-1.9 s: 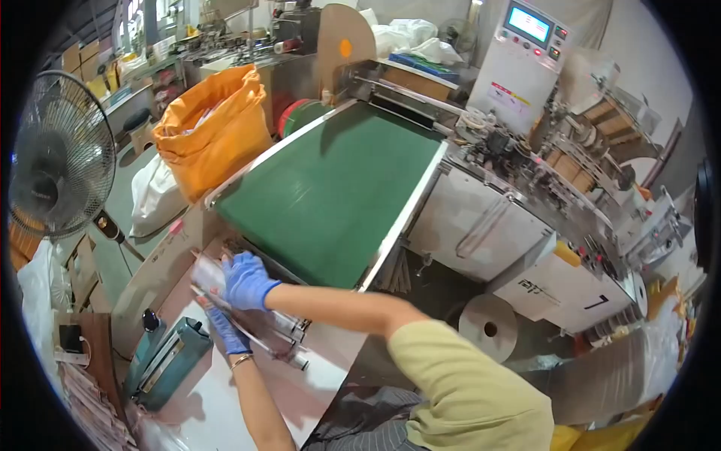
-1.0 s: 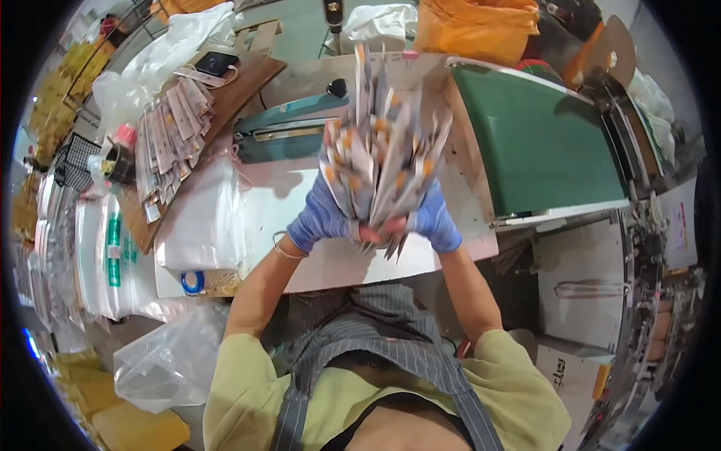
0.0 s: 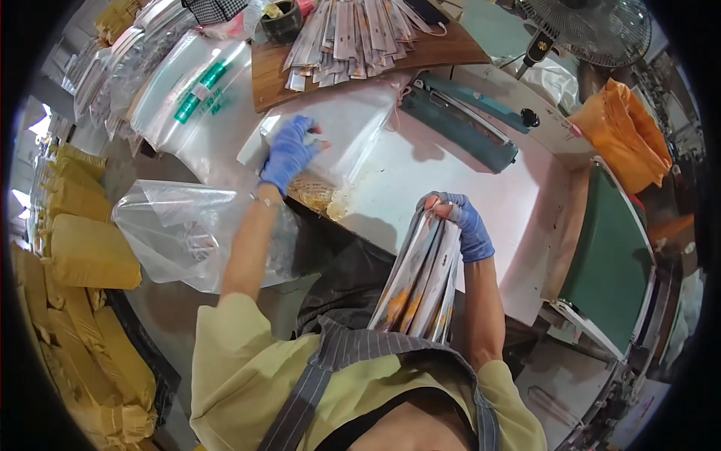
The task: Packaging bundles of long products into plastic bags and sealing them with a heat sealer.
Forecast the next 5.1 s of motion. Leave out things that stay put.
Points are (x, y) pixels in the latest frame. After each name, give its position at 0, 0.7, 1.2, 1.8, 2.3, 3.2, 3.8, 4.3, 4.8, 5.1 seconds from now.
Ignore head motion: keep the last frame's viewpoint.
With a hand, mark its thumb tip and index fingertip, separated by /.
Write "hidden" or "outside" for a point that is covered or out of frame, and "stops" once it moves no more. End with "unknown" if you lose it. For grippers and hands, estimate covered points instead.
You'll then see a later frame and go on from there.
bundle of long wrapped products: (419, 271) (397, 273) (405, 279) (373, 292) (431, 294) (491, 189) (494, 213) (492, 213) (452, 183) (463, 175)
small clear plastic bag: (332, 130) (359, 144) (364, 159) (339, 184) (406, 217) (494, 184) (497, 214) (495, 207) (454, 179) (463, 171)
teal heat sealer: (464, 122) (464, 122) (464, 122) (464, 122) (464, 122) (464, 122) (464, 122) (461, 112) (471, 123) (481, 120)
left hand: (328, 140)/(322, 135) (395, 191)/(388, 188) (351, 191)/(350, 171) (341, 246)/(349, 227) (434, 254)/(452, 239) (485, 136)/(501, 113) (499, 197)/(504, 181) (505, 190)/(505, 182) (434, 184)/(425, 172) (342, 154)/(340, 150)
right hand: (441, 208)/(430, 211) (400, 200)/(393, 207) (413, 209)/(407, 214) (349, 210)/(344, 193) (492, 257)/(461, 229) (539, 234)/(542, 231) (521, 208)/(534, 191) (526, 89)/(527, 89) (529, 123)/(530, 124) (542, 128)/(542, 126)

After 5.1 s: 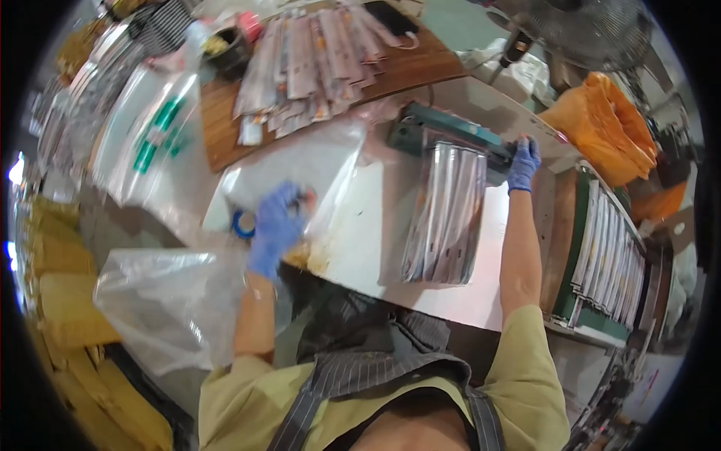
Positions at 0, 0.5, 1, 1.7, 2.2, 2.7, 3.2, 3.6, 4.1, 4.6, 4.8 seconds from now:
bundle of long wrapped products: (446, 212) (367, 256) (401, 207) stops
bundle of long wrapped products: (608, 254) (608, 254) (608, 254) (608, 254) (606, 250) (579, 241) (526, 243) (584, 248) (558, 340) (447, 378) (397, 353)
small clear plastic bag: (446, 207) (369, 249) (393, 208) stops
small clear plastic bag: (299, 180) (312, 173) (319, 173) (336, 186) (336, 186) (336, 186) (336, 186) (336, 186) (336, 186) (347, 193) (342, 192)
left hand: (312, 207)/(309, 203) (350, 185)/(346, 184) (355, 188)/(351, 156) (491, 260)/(497, 227) (497, 230)/(504, 202) (503, 187)/(498, 171) (503, 206)/(501, 196) (497, 274)/(522, 183) (497, 304)/(522, 246) (363, 248)/(353, 237) (345, 257)/(352, 233)
right hand: (522, 138)/(522, 135) (393, 209)/(396, 199) (394, 225)/(395, 227) (504, 303)/(495, 301) (625, 272)/(634, 285) (569, 212)/(580, 221) (508, 199)/(506, 193) (498, 266)/(524, 222) (515, 286)/(535, 254) (442, 265)/(426, 259) (366, 254)/(357, 244)

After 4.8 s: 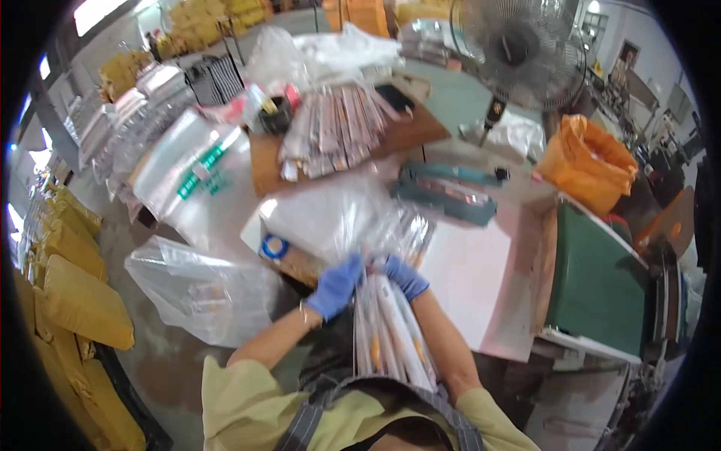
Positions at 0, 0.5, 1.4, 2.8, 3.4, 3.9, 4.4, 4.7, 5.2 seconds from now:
bundle of long wrapped products: (406, 237) (406, 237) (406, 237) (398, 262) (312, 274) (191, 314) (230, 309) (246, 312) (246, 312)
bundle of long wrapped products: (389, 329) (433, 327) (486, 237) (387, 230) (311, 203) (176, 296) (225, 304) (247, 309) (247, 309)
small clear plastic bag: (406, 235) (406, 235) (406, 235) (397, 262) (317, 269) (190, 314) (230, 309) (246, 312) (246, 312)
small clear plastic bag: (358, 225) (433, 293) (481, 238) (386, 227) (320, 196) (178, 294) (226, 304) (247, 309) (247, 309)
large clear plastic sack: (205, 293) (205, 293) (205, 293) (205, 293) (205, 293) (229, 305) (227, 313) stops
left hand: (355, 271)/(362, 250) (406, 341)/(432, 341) (484, 220)/(479, 203) (392, 201)/(400, 198) (229, 286)/(217, 252) (148, 295)/(148, 272) (275, 234)/(287, 215) (337, 214)/(335, 212) (336, 218)/(330, 215)
right hand: (373, 267)/(366, 262) (435, 311)/(426, 307) (525, 215)/(532, 204) (437, 214)/(458, 221) (351, 299)/(374, 242) (205, 312)/(191, 257) (235, 327)/(219, 309) (354, 278)/(358, 265) (390, 233)/(391, 235)

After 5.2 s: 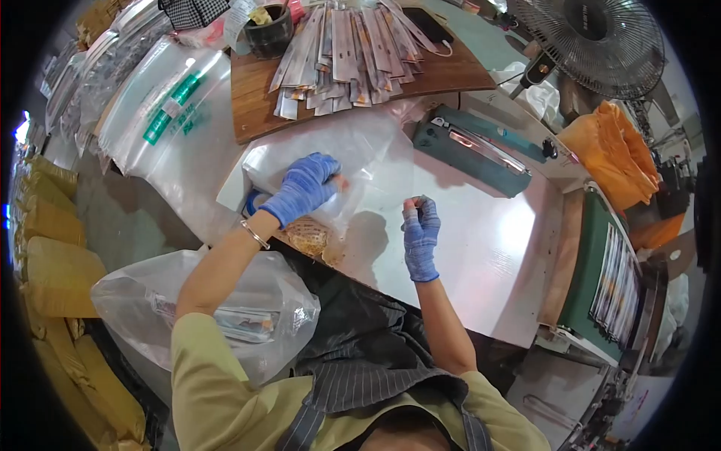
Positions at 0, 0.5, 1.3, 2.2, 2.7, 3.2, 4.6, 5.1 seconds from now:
bundle of long wrapped products: (616, 284) (616, 284) (616, 284) (616, 284) (616, 284) (616, 284) (586, 258) (598, 277)
small clear plastic bag: (338, 163) (351, 150) (349, 144) (352, 146) (358, 152) (393, 180) hidden (384, 180)
left hand: (343, 178)/(334, 174) (347, 173)/(340, 170) (364, 145)/(361, 149) (367, 170)/(352, 165) (353, 163)/(363, 147) (351, 211)/(382, 181) (482, 201)/(486, 184) (501, 227)/(505, 212)
right hand: (410, 202)/(411, 204) (396, 173)/(390, 180) (390, 163)/(381, 165) (386, 162)/(376, 167) (386, 193)/(385, 204) (433, 173)/(455, 164) outside (611, 318)/(623, 314)

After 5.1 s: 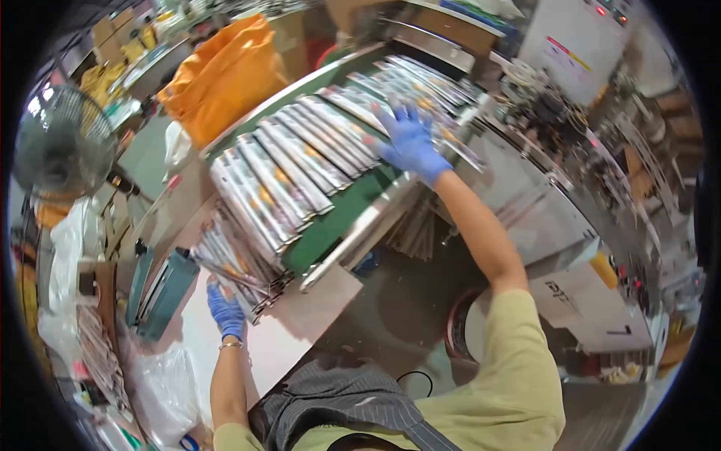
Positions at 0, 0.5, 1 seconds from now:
bundle of long wrapped products: (276, 197) (267, 219) (298, 212)
right hand: (379, 143)/(388, 111) (321, 134)/(333, 113) (358, 116)/(360, 116)

